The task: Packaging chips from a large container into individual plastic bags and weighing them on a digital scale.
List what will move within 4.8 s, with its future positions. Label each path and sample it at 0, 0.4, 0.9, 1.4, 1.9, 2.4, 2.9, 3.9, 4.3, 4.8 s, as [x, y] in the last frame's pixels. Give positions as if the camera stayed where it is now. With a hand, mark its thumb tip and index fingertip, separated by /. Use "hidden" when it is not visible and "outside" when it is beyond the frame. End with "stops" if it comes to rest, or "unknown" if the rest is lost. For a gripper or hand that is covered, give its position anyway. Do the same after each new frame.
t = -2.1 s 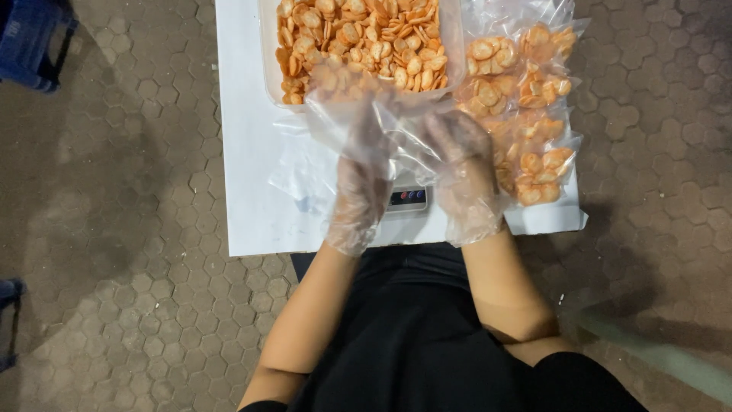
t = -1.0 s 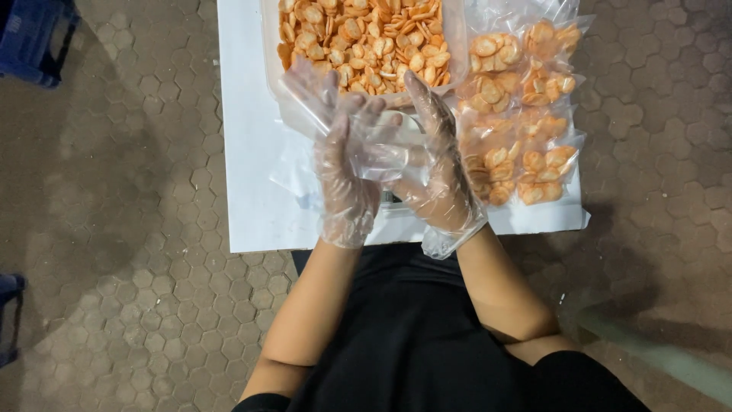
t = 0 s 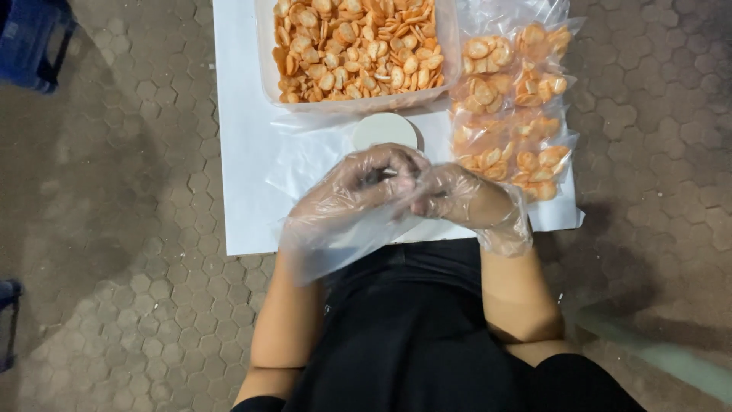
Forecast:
clear plastic bag: [355, 229] [373, 206] [368, 172] [337, 137] [325, 139] [285, 149] stops
pinch of orange chips: hidden hidden hidden hidden hidden hidden [380, 53] [382, 51] [305, 131] [287, 119]
left hand: [410, 179]/[414, 180] [386, 132]/[394, 142] [415, 161]/[419, 148] [327, 124]/[338, 80] [260, 119]/[275, 105] [253, 154]/[259, 137] [253, 154]/[261, 132] [260, 150]/[265, 133] [259, 150]/[272, 130] [261, 148]/[274, 131]
right hand: [418, 186]/[402, 179] [418, 172]/[408, 174] [424, 197]/[384, 161] [398, 165]/[372, 128] [382, 149]/[384, 146] [384, 75]/[383, 35] [388, 69]/[375, 48] [380, 62]/[376, 53] [312, 134]/[312, 133] [288, 124]/[269, 107]

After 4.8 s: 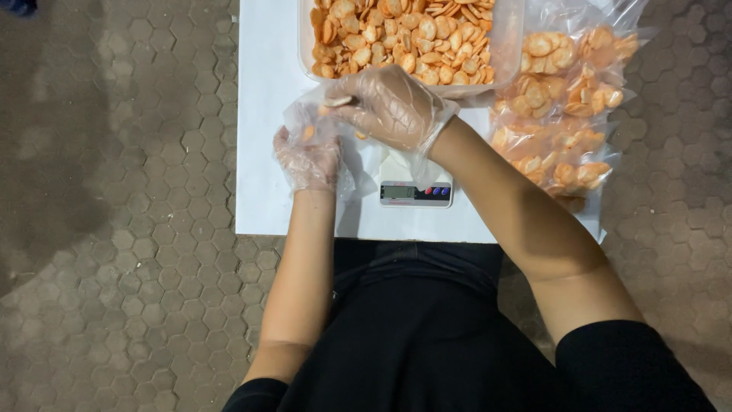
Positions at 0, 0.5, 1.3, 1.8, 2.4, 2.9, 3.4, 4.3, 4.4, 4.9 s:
pinch of orange chips: [334, 104] [315, 133] [305, 121] [305, 119] [308, 121] hidden hidden hidden hidden hidden
pinch of orange chips: hidden hidden hidden hidden hidden hidden [431, 28] [331, 106] [335, 96] hidden
left hand: [285, 125]/[301, 107] [297, 136]/[314, 116] [295, 120]/[306, 97] [294, 119]/[306, 96] [289, 114]/[309, 87] [286, 111]/[290, 81] [286, 112]/[291, 83] [288, 112]/[298, 85] stops
right hand: [336, 110]/[315, 87] [337, 105]/[331, 93] [354, 109]/[363, 115] [322, 120]/[334, 94] [382, 33]/[392, 24] [396, 78]/[397, 50] [416, 36]/[413, 16] [326, 93]/[318, 86] [333, 75]/[324, 69] [387, 34]/[389, 16]

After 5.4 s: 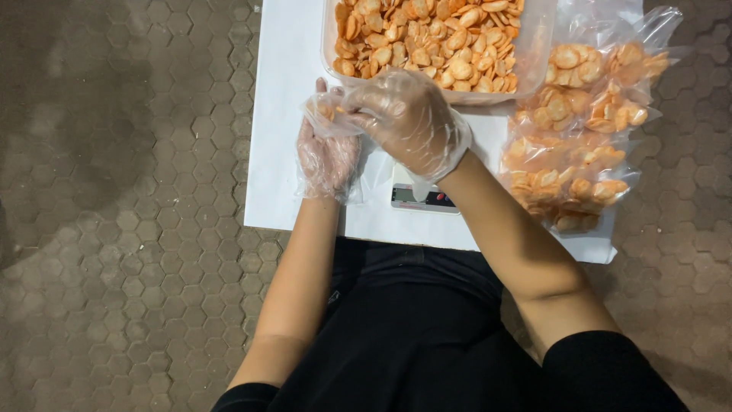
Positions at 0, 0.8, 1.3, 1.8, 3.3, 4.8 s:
left hand: [311, 105]/[322, 82] [309, 108]/[324, 77] [315, 103]/[327, 75] [309, 108]/[331, 98] [309, 101]/[331, 94] [312, 104]/[329, 92]
right hand: [345, 113]/[346, 99] [354, 134]/[347, 117] [344, 191]/[347, 128] [337, 186]/[322, 123] [356, 120]/[358, 104] [399, 36]/[396, 32]

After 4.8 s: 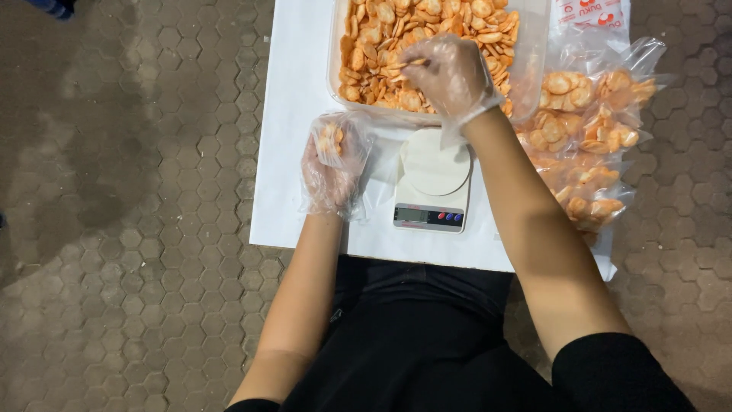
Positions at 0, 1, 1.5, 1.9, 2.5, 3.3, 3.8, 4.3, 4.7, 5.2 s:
clear plastic bag: [339, 142] [336, 139] [336, 138] [337, 139] [338, 137] [337, 137] [339, 143] [387, 157] [443, 153] [461, 166]
pinch of orange chips: [414, 63] [371, 57] [361, 50] [409, 42] [352, 140] [333, 137] hidden hidden hidden hidden
left hand: [317, 128]/[334, 116] [317, 126]/[336, 117] [316, 125]/[337, 115] [318, 127]/[326, 132] [315, 128]/[333, 120] [314, 128]/[331, 118] [314, 130]/[329, 122] [296, 136]/[328, 117] [323, 132]/[351, 121] [468, 210]/[470, 171]
right hand: [401, 66]/[398, 63] [378, 72]/[357, 49] [360, 61]/[353, 46] [402, 58]/[402, 39] [358, 134]/[351, 126] [384, 169]/[382, 172] [368, 139]/[367, 124] [395, 123]/[413, 121] [444, 128]/[463, 117] [485, 188]/[498, 131]

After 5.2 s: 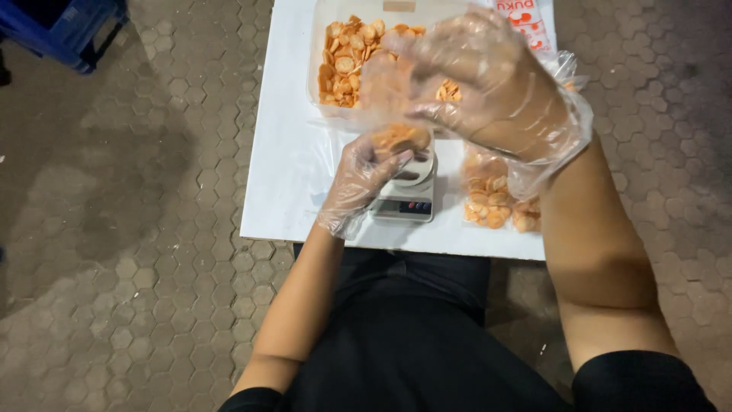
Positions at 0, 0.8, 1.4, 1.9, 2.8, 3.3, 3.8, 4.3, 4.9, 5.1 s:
clear plastic bag: [391, 109] [368, 25] [422, 45] [432, 54] [432, 74] [430, 77] [417, 72] [427, 86] [417, 119] [410, 127]
left hand: [409, 158]/[412, 132] [368, 18]/[382, 58] [410, 56]/[406, 61] [423, 57]/[417, 59] [429, 105]/[417, 95] [419, 105]/[406, 95] [419, 83]/[419, 89] [420, 99]/[415, 93] [397, 131]/[397, 126] [390, 135]/[387, 131]
right hand: [401, 110]/[391, 51] [393, 94]/[397, 67] [409, 67]/[418, 65] [422, 83]/[433, 77] [413, 107]/[419, 90] [403, 130]/[415, 104] [410, 107]/[418, 93] [421, 111]/[429, 93] [418, 132]/[428, 121] [422, 133]/[432, 126]

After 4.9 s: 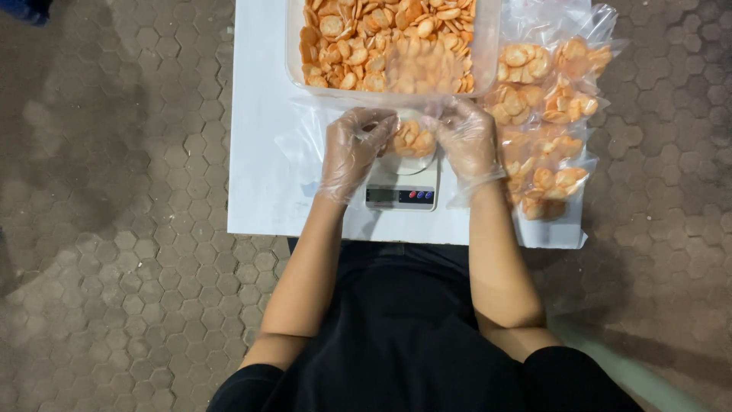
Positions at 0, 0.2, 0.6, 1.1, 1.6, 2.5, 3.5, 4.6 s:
clear plastic bag: [419, 105] [411, 112] [407, 118] [407, 118] [407, 118] [366, 131] [352, 154] [530, 113]
left hand: [395, 122]/[395, 115] [387, 126]/[384, 119] [310, 123]/[335, 121] [322, 131]/[337, 119] [388, 153]/[370, 119] [376, 146]/[371, 135] [361, 157]/[351, 146] [333, 127]/[333, 132]
right hand: [420, 118]/[432, 104] [425, 114]/[436, 107] [461, 140]/[462, 127] [450, 160]/[455, 140] [430, 142]/[446, 122] [381, 143]/[393, 120] [375, 153]/[359, 148] [535, 108]/[547, 89]

